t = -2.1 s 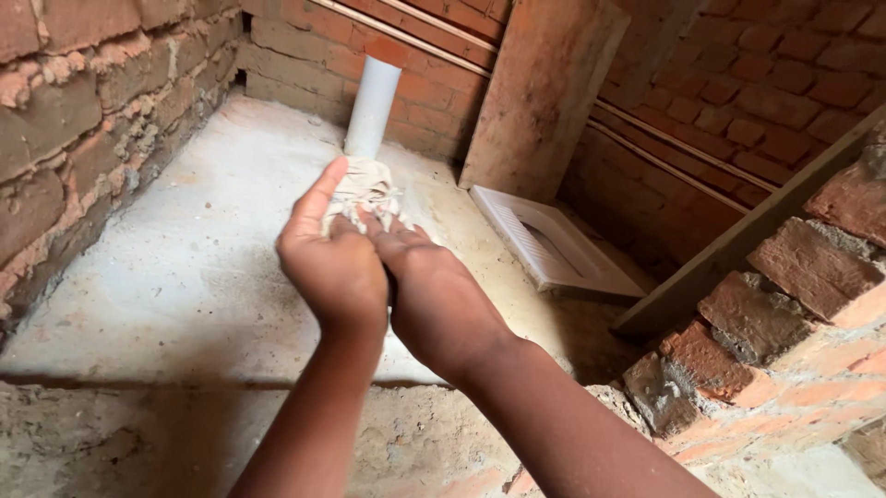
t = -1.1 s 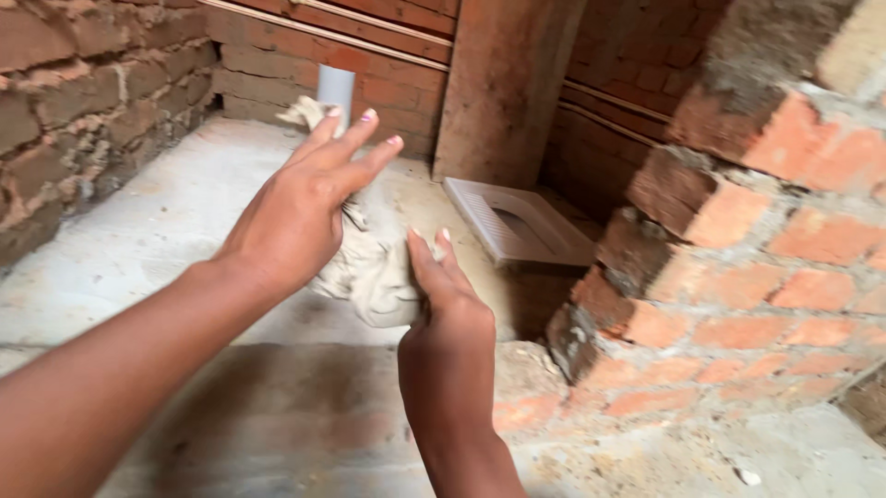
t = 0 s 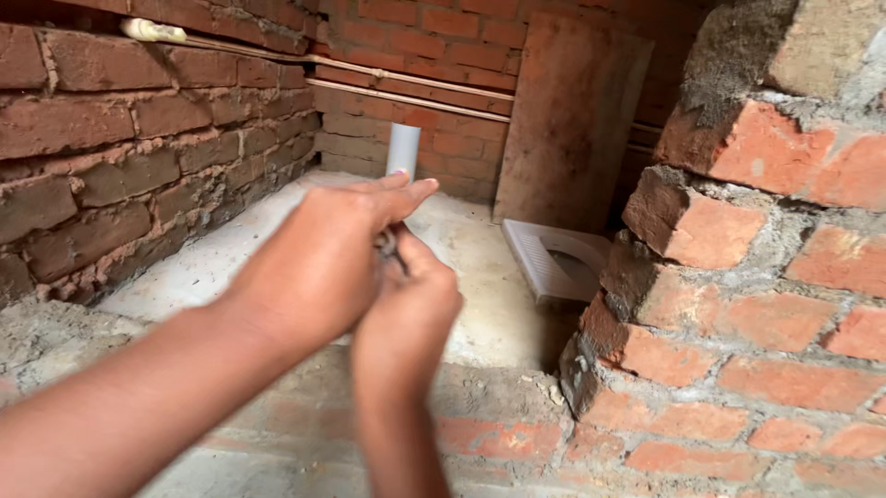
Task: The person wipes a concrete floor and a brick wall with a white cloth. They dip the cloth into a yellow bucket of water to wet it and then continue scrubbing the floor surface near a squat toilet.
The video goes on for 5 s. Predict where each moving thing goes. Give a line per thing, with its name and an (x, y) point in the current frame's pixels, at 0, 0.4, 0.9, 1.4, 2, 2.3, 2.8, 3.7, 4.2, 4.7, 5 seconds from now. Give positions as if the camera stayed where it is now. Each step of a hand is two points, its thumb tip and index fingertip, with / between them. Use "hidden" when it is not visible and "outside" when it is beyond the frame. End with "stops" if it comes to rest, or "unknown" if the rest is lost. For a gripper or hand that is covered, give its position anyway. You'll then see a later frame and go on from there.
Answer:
white cloth: (388, 245) (348, 320) (248, 299) (201, 293) (205, 262) (256, 384) (484, 430) outside outside outside outside
left hand: (373, 248)/(429, 180) (306, 281)/(338, 198) (193, 279)/(221, 186) (157, 245)/(162, 155) (179, 252)/(185, 167) (207, 263)/(243, 176) (445, 389)/(482, 317) outside outside outside outside
right hand: (389, 255)/(383, 235) (399, 273)/(399, 235) (273, 292)/(285, 257) (198, 295)/(213, 260) (188, 330)/(189, 279) (260, 361)/(269, 302) (481, 423)/(470, 387) outside outside outside outside

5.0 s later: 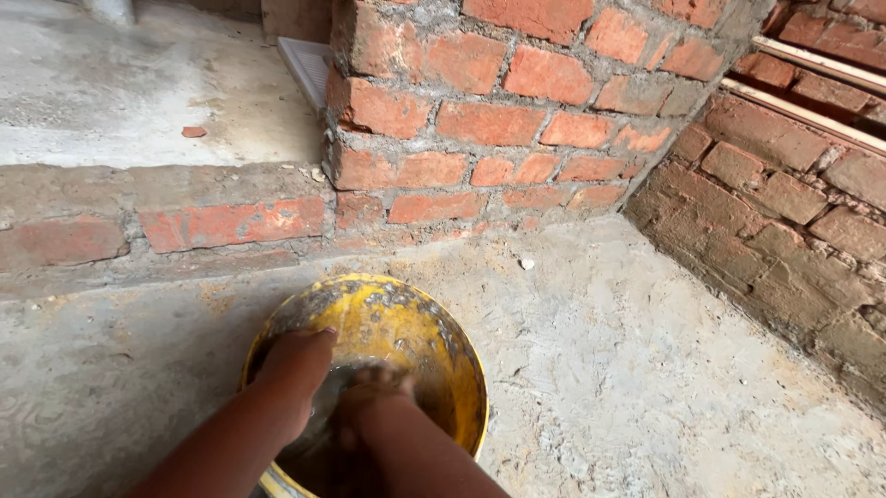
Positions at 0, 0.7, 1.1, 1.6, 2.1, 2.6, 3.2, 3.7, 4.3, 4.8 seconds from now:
white cloth: (325, 408) (351, 354) (332, 309) (338, 296) (357, 324) (361, 335) (317, 342) (309, 401) (354, 363) (321, 343)
left hand: (332, 332)/(332, 342) (323, 276)/(360, 303) (322, 263)/(338, 287) (327, 278)/(296, 261) (334, 257)/(377, 289) (377, 292)/(370, 315) (362, 325)/(361, 330) (327, 408)/(339, 385) (335, 374)/(338, 355) (301, 382)/(297, 325)
right hand: (347, 442)/(340, 410) (348, 301)/(383, 311) (336, 299)/(342, 286) (349, 273)/(335, 307) (358, 273)/(366, 291) (399, 245)/(357, 279) (350, 364)/(324, 275) (346, 368)/(345, 337) (369, 376)/(368, 359) (417, 354)/(419, 321)

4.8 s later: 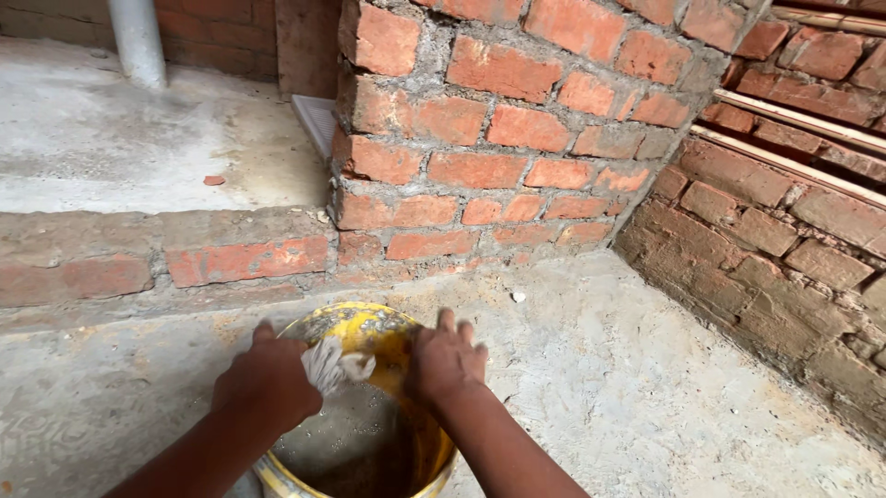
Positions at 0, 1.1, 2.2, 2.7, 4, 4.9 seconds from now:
white cloth: (330, 365) (497, 363) (684, 408) (541, 285) (121, 377) (116, 429)
yellow bucket: (357, 408) (515, 410) (685, 489) (727, 473) stops
left hand: (311, 401)/(308, 349) (475, 389)/(472, 339) (685, 444)/(661, 384) (569, 334)/(500, 243) (45, 336)/(34, 361) (95, 454)/(110, 396)
right hand: (416, 375)/(419, 344) (607, 363)/(604, 356) (743, 424)/(732, 380) (579, 266)/(550, 280) (166, 359)/(172, 351) (119, 467)/(116, 407)

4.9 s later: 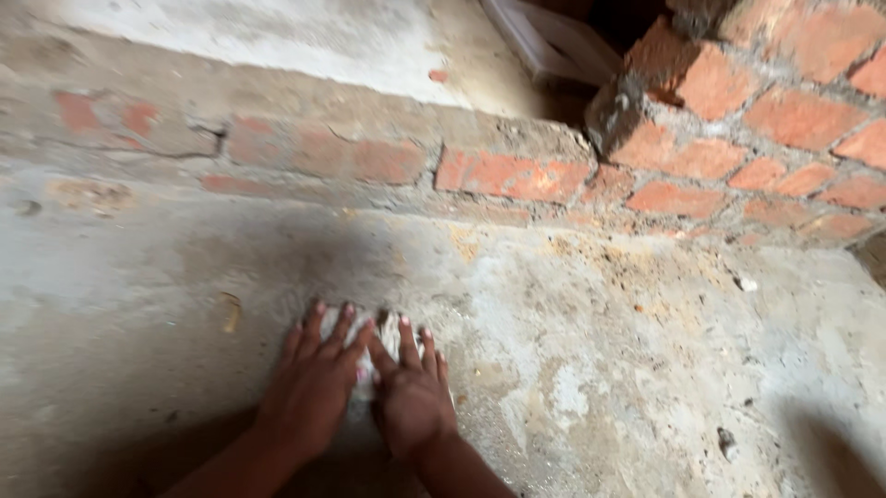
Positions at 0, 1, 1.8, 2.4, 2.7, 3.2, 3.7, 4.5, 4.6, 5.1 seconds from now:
white cloth: (374, 353) (380, 417) (387, 365) (349, 401) (352, 378) (438, 381) (331, 358) (332, 364) (326, 360) (315, 370)
left hand: (354, 372)/(372, 318) (345, 452)/(367, 409) (363, 375)/(379, 341) (294, 431)/(328, 392) (315, 389)/(344, 358) (396, 399)/(425, 380) (273, 367)/(316, 320) (274, 381)/(312, 350) (256, 382)/(296, 351) (268, 386)/(303, 362)
right hand: (377, 392)/(373, 330) (385, 476)/(380, 415) (393, 386)/(391, 341) (356, 431)/(344, 383) (381, 405)/(359, 367) (459, 401)/(444, 364) (368, 389)/(344, 354) (376, 403)/(347, 358) (364, 409)/(335, 363) (372, 418)/(322, 375)

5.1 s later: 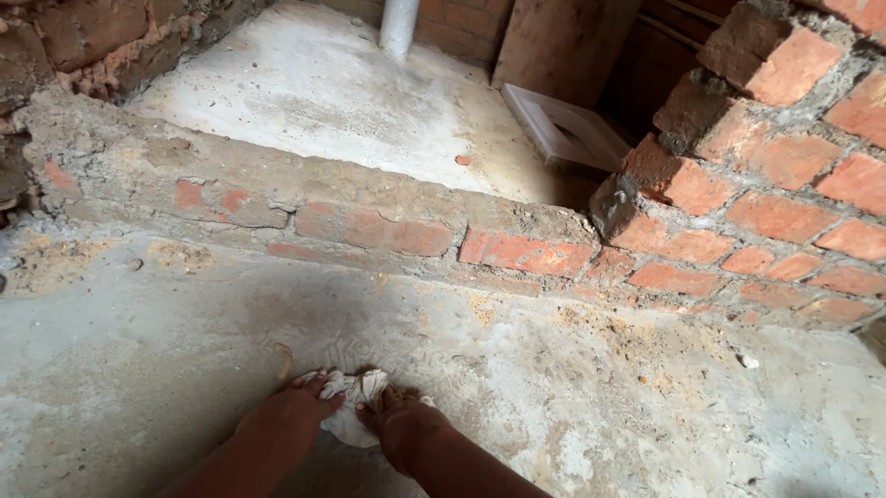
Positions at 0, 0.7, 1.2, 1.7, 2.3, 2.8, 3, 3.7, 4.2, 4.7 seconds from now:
white cloth: (350, 403) (342, 398) (470, 423) (358, 415) (457, 419) (332, 441) (346, 440) (406, 430) (377, 437) (410, 429)
left hand: (309, 416)/(339, 395) (288, 425)/(325, 386) (450, 447)/(466, 422) (307, 436)/(337, 405) (429, 447)/(445, 405) (290, 456)/(308, 426) (319, 441)/(330, 414) (375, 461)/(389, 437) (362, 442)/(370, 413) (384, 472)/(392, 435)
right hand: (400, 450)/(356, 407) (377, 422)/(354, 406) (495, 431)/(487, 420) (392, 443)/(368, 425) (482, 427)/(472, 409) (360, 473)/(343, 457) (383, 467)/(367, 454) (435, 451)/(417, 426) (415, 450)/(406, 431) (438, 460)/(429, 421)

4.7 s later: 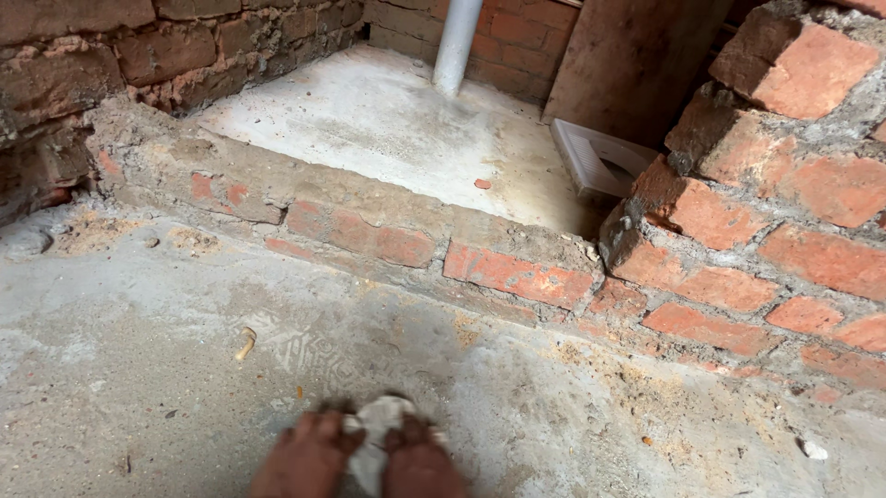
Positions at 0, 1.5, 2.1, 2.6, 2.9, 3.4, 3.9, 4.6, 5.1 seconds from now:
white cloth: (377, 434) (307, 413) (389, 408) (253, 392) (328, 377) (345, 394) (278, 426) (325, 434) (359, 436)
left hand: (336, 468)/(355, 435) (270, 452)/(290, 429) (364, 452)/(390, 427) (201, 422)/(235, 396) (299, 408)/(329, 389) (290, 418)/(329, 386) (228, 451)/(258, 407) (267, 470)/(300, 436) (324, 472)/(344, 444)
right hand: (402, 474)/(403, 433) (335, 439)/(330, 427) (431, 444)/(415, 402) (284, 423)/(262, 408) (366, 398)/(350, 385) (388, 414)/(363, 389) (341, 454)/(312, 428) (377, 454)/(354, 431) (403, 452)/(386, 431)

